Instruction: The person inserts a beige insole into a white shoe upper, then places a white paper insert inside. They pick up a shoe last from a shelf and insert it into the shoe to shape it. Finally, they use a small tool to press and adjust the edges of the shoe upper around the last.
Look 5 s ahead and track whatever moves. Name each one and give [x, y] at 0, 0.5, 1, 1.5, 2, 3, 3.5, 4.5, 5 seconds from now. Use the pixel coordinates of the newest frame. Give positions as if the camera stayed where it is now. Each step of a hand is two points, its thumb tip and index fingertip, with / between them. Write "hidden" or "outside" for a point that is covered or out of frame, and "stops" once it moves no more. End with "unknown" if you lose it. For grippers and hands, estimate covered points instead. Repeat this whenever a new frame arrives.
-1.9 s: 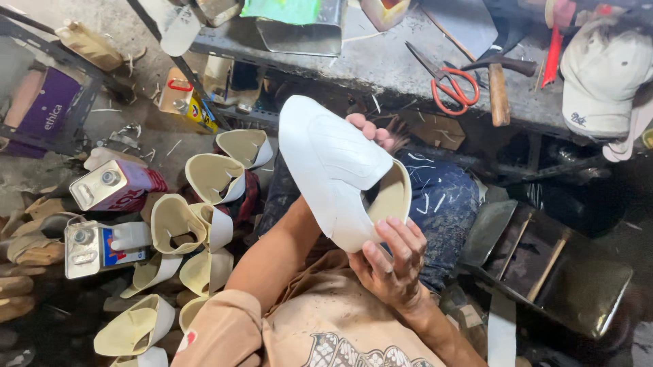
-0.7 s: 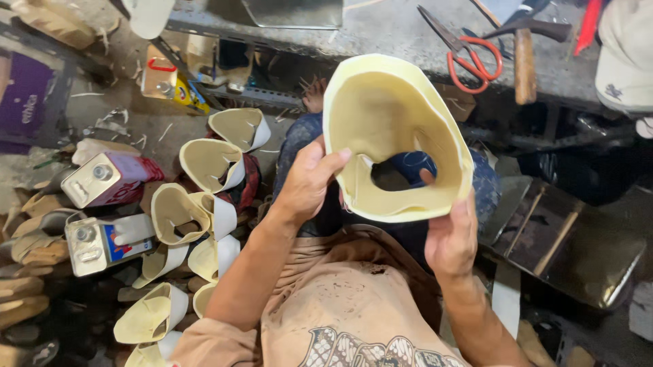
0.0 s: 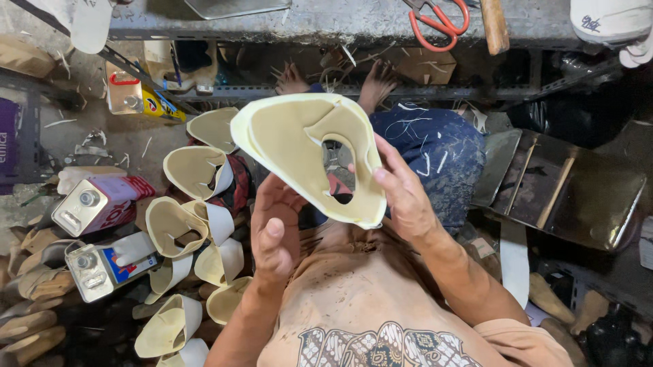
white shoe upper with beige lining: [311, 155] [304, 265] [283, 258] [286, 281] [277, 342] [302, 266] [295, 238] stops
metal tin covered with green plastic wrapper: [240, 7] [240, 7] [240, 7] [240, 7] [240, 7] [240, 7] outside outside [182, 50]
left hand: [278, 229]/[282, 174] [332, 224]/[333, 235] [334, 229]/[313, 244] [325, 234]/[310, 244] [333, 253]/[321, 259] [229, 118]/[238, 108] outside outside/[215, 35] [208, 137]/[212, 139]
right hand: [374, 177]/[368, 140] [340, 217]/[328, 204] [367, 215]/[361, 206] [351, 238]/[343, 234] [369, 236]/[351, 234] [384, 244]/[387, 225] [405, 200]/[406, 182] [388, 170]/[387, 155] [399, 168]/[394, 156]

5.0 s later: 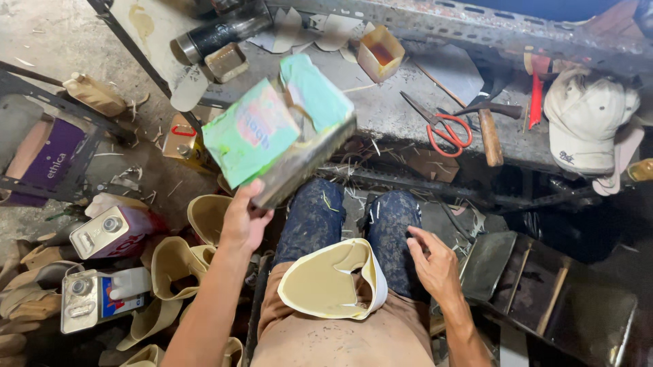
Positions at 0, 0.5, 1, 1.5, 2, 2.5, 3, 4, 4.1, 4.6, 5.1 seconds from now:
metal tin covered with green plastic wrapper: [281, 127] [344, 216] [355, 208] stops
left hand: [261, 190]/[261, 192] [294, 220]/[270, 187] [410, 287]/[398, 257] [405, 277]/[395, 258] [389, 261]/[389, 267] [382, 254]/[379, 252] [369, 236]/[366, 237] [361, 232]/[360, 228] [367, 241]/[358, 215] [374, 275]/[381, 265] [377, 276]/[366, 266]
right hand: [412, 246]/[409, 235] [422, 264]/[410, 246] [432, 232]/[420, 234] [433, 225]/[428, 237] [430, 214]/[421, 222] [410, 247]/[409, 242] [416, 251]/[416, 248] [401, 255]/[400, 252] [397, 258]/[396, 256] [397, 257]/[398, 259] [398, 254]/[401, 258]

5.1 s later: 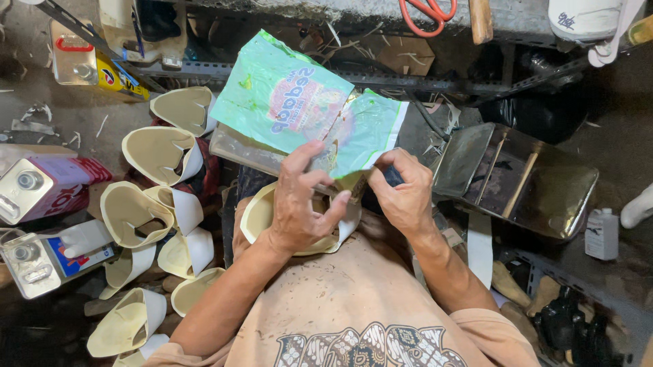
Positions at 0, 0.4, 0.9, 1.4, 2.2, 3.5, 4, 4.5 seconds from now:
beige heel stiffener piece: [367, 149] [370, 145] [368, 143] [388, 113] [411, 147] [376, 192] stops
left hand: [346, 199]/[332, 189] [322, 158]/[319, 150] [333, 173]/[330, 171] [325, 176]/[322, 175] [350, 231]/[345, 216] [353, 128]/[352, 127] [352, 126]/[345, 89] [403, 181]/[411, 127]
right hand: [369, 169]/[373, 172] [382, 150]/[387, 150] [377, 147]/[381, 146] [407, 112]/[407, 111] [418, 177]/[420, 177] [377, 177]/[412, 131] [378, 177]/[405, 139] [417, 165]/[427, 138]

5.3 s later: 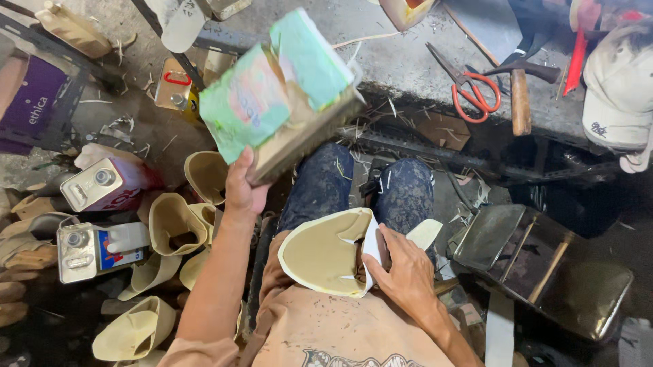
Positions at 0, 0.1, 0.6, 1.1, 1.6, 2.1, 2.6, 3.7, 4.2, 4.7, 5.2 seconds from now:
white shoe upper with beige lining: [329, 253] [327, 253] [343, 243] [333, 297] [332, 286] [353, 349] [313, 288] [310, 214] [314, 209] [311, 208] [310, 203]
metal tin covered with green plastic wrapper: [281, 97] [276, 68] [284, 63] [288, 85] [288, 85] hidden hidden hidden hidden hidden hidden
beige heel stiffener piece: [423, 233] [423, 233] [423, 233] [423, 233] [423, 233] [423, 233] [458, 244] [364, 180] [331, 172] [329, 174] [330, 177]
left hand: [249, 156]/[268, 154] [257, 121]/[237, 106] [256, 66]/[222, 75] [367, 253]/[353, 275] [340, 297]/[330, 290] [366, 299]/[357, 273] [370, 278]/[363, 260] [327, 220]/[318, 200] [323, 213]/[315, 191] stops
right hand: [368, 262]/[383, 232] [364, 258]/[383, 230] [401, 251]/[396, 255] [390, 243]/[379, 234] [421, 255]/[415, 244] [402, 263]/[395, 251] [446, 267]/[434, 242] [378, 199]/[385, 195] [347, 200]/[349, 194] [345, 199]/[348, 194] [344, 201]/[355, 184]

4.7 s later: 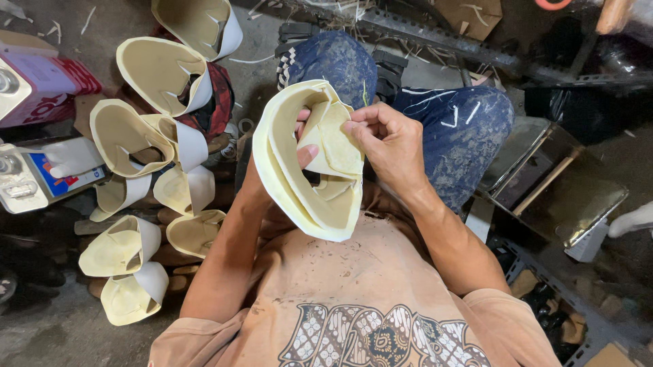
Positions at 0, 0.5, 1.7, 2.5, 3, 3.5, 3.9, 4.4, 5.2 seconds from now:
white shoe upper with beige lining: [304, 160] [301, 150] [361, 249] [335, 263] [368, 282] [379, 297] [371, 285] [373, 297] [347, 275]
beige heel stiffener piece: [340, 141] [337, 137] [379, 183] hidden hidden hidden hidden hidden hidden
left hand: [316, 153]/[306, 117] [316, 152]/[304, 115] [352, 218]/[337, 174] [324, 198]/[288, 149] [336, 196]/[344, 197] [352, 212]/[358, 212] [329, 195]/[336, 192] [353, 220]/[360, 213] [362, 195]/[355, 181]
right hand: [347, 131]/[352, 124] [345, 132]/[361, 107] [354, 198]/[362, 141] [364, 233]/[376, 160] [368, 216]/[373, 208] [376, 222]/[372, 212] [384, 233]/[398, 214] [381, 235]/[383, 220] [392, 217]/[389, 182]

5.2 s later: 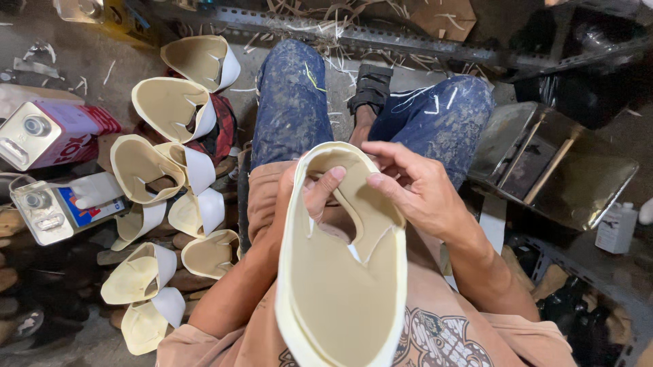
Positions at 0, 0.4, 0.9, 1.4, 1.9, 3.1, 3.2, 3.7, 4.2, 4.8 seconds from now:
white shoe upper with beige lining: [342, 255] [322, 237] [359, 184] [369, 152] [361, 159] [352, 148] [351, 157] [358, 174] stops
metal tin covered with green plastic wrapper: hidden hidden hidden hidden hidden outside outside outside [197, 60] [363, 106]
left hand: [344, 172]/[337, 161] [305, 181]/[318, 163] [289, 169]/[309, 162] [357, 172]/[341, 142] [321, 155]/[327, 149] [335, 86]/[343, 69] [316, 78]/[309, 39] outside outside [437, 129]/[440, 95]
right hand: [371, 184]/[366, 153] [371, 172]/[366, 167] [429, 171]/[428, 171] [366, 203]/[364, 174] [341, 218]/[330, 198] [361, 197]/[367, 155] [384, 184]/[386, 156] [445, 137]/[451, 111] [458, 139]/[464, 117] [443, 161]/[434, 164]

